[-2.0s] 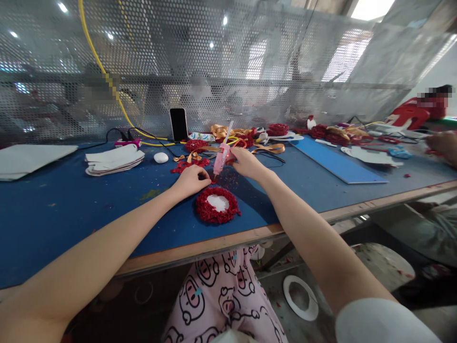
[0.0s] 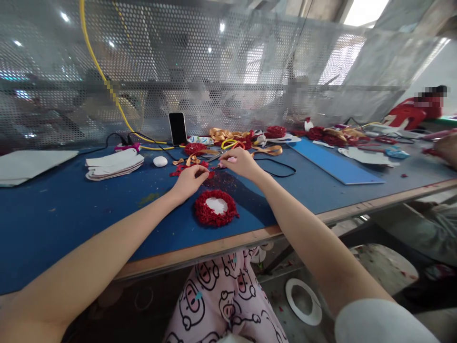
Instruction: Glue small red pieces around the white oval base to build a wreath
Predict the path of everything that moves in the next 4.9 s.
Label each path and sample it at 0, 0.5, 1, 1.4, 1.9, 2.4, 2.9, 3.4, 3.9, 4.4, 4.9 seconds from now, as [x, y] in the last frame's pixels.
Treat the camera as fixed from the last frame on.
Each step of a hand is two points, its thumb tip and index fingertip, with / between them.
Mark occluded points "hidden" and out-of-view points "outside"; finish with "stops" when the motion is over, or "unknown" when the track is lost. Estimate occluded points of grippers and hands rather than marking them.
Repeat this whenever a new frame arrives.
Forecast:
right hand: [222, 162]/[219, 162] [215, 173]/[212, 172] [215, 171]/[213, 172] [215, 168]/[214, 168] [215, 169]/[214, 170] [214, 169]/[213, 170] [213, 169]/[213, 168] [214, 168]/[213, 169] [213, 171]/[212, 169] [214, 169]/[213, 168] [215, 172]/[214, 172]

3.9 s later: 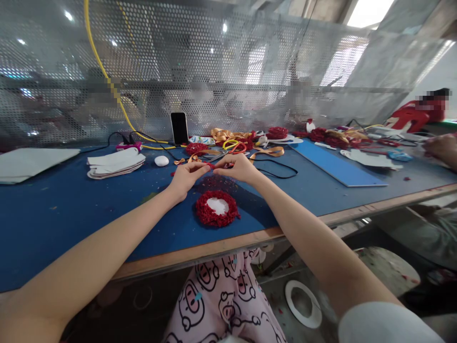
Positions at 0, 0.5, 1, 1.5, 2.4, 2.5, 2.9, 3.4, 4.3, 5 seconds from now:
small red ribbon piece: [212, 168] [212, 168] [213, 170] [213, 170] [214, 170] [213, 172] [212, 179] [210, 177] stops
left hand: [211, 168]/[209, 167] [213, 170]/[210, 168] [215, 172]/[211, 171] [215, 173]/[212, 172] [216, 174]/[213, 173] [215, 175]/[213, 174] [214, 180]/[212, 182] [208, 174]/[211, 180] [212, 176]/[212, 179] [213, 174]/[212, 177]
right hand: [214, 172]/[214, 169] [215, 169]/[214, 168] [216, 172]/[215, 172] [216, 173]/[215, 173] [216, 172]/[214, 171] [216, 172]/[214, 172] [215, 184]/[208, 176] [215, 175]/[213, 176] [214, 176]/[211, 174] [215, 172]/[214, 175]

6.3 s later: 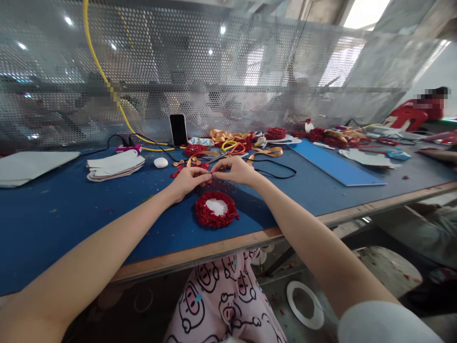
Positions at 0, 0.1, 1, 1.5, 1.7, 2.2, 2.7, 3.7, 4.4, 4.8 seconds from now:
right hand: [213, 175]/[211, 174] [213, 170]/[211, 170] [225, 155]/[222, 152] [224, 155]/[221, 153] [224, 156]/[221, 154] [224, 156]/[221, 155] [224, 157]/[221, 155] [220, 166]/[211, 162] [215, 174]/[213, 171] [214, 172]/[209, 170]

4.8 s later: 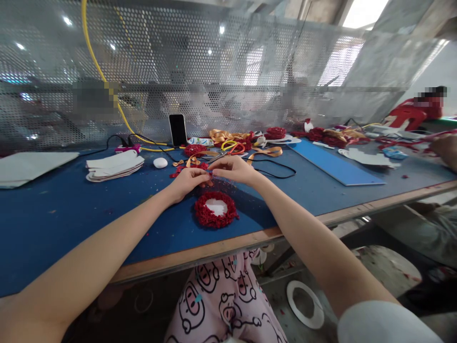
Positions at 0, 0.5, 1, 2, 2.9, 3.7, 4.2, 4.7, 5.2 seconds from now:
small red ribbon piece: [211, 175] [212, 176] [212, 178] [211, 174] [207, 177] [213, 166] [213, 170] [212, 176] [212, 176]
left hand: [213, 177]/[212, 181] [214, 178]/[212, 183] [214, 178]/[212, 182] [211, 174]/[212, 177] [206, 173]/[202, 180] [207, 179]/[209, 169] [213, 177]/[212, 178] stops
right hand: [214, 172]/[209, 170] [213, 173]/[212, 174] [214, 170]/[214, 171] [214, 171]/[213, 172] [215, 167]/[214, 167] [217, 160]/[216, 161] [213, 167]/[212, 167] [220, 153]/[222, 155] [223, 148]/[226, 152]

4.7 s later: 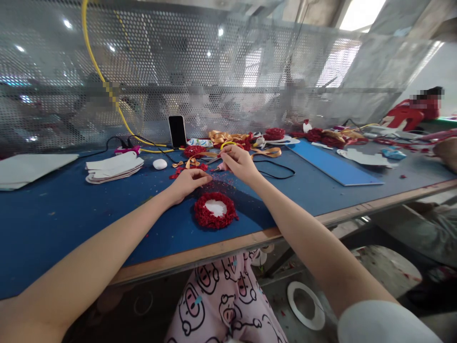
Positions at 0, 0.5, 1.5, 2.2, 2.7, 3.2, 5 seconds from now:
small red ribbon piece: [211, 177] [212, 177] [209, 168] hidden hidden hidden hidden
yellow-handled scissors: [226, 147] [226, 147] [226, 147] [226, 147] [223, 147] [254, 134] [245, 142]
left hand: [214, 179]/[210, 180] [212, 180]/[212, 177] [211, 173]/[211, 173] [198, 169]/[201, 172] [201, 167]/[205, 168] [198, 163]/[201, 162] [200, 163]/[200, 164]
right hand: [219, 154]/[221, 156] [222, 149]/[225, 153] [212, 170]/[208, 170] [240, 147]/[235, 150] [233, 150]/[225, 150] [255, 145]/[263, 136] [250, 150]/[248, 146]

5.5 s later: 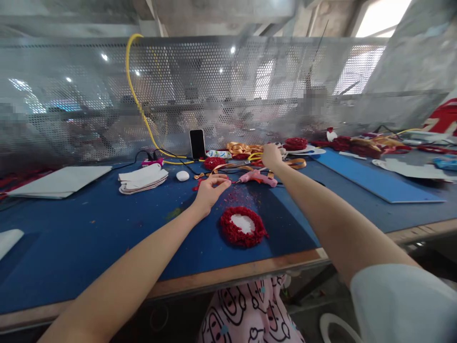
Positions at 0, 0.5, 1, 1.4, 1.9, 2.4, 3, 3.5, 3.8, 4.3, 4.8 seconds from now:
pink hot glue gun: [257, 177] [254, 177] [259, 166] [256, 167] stops
right hand: [264, 153]/[261, 152] [255, 183]/[268, 185] [257, 179]/[262, 168] [257, 177]/[264, 174] stops

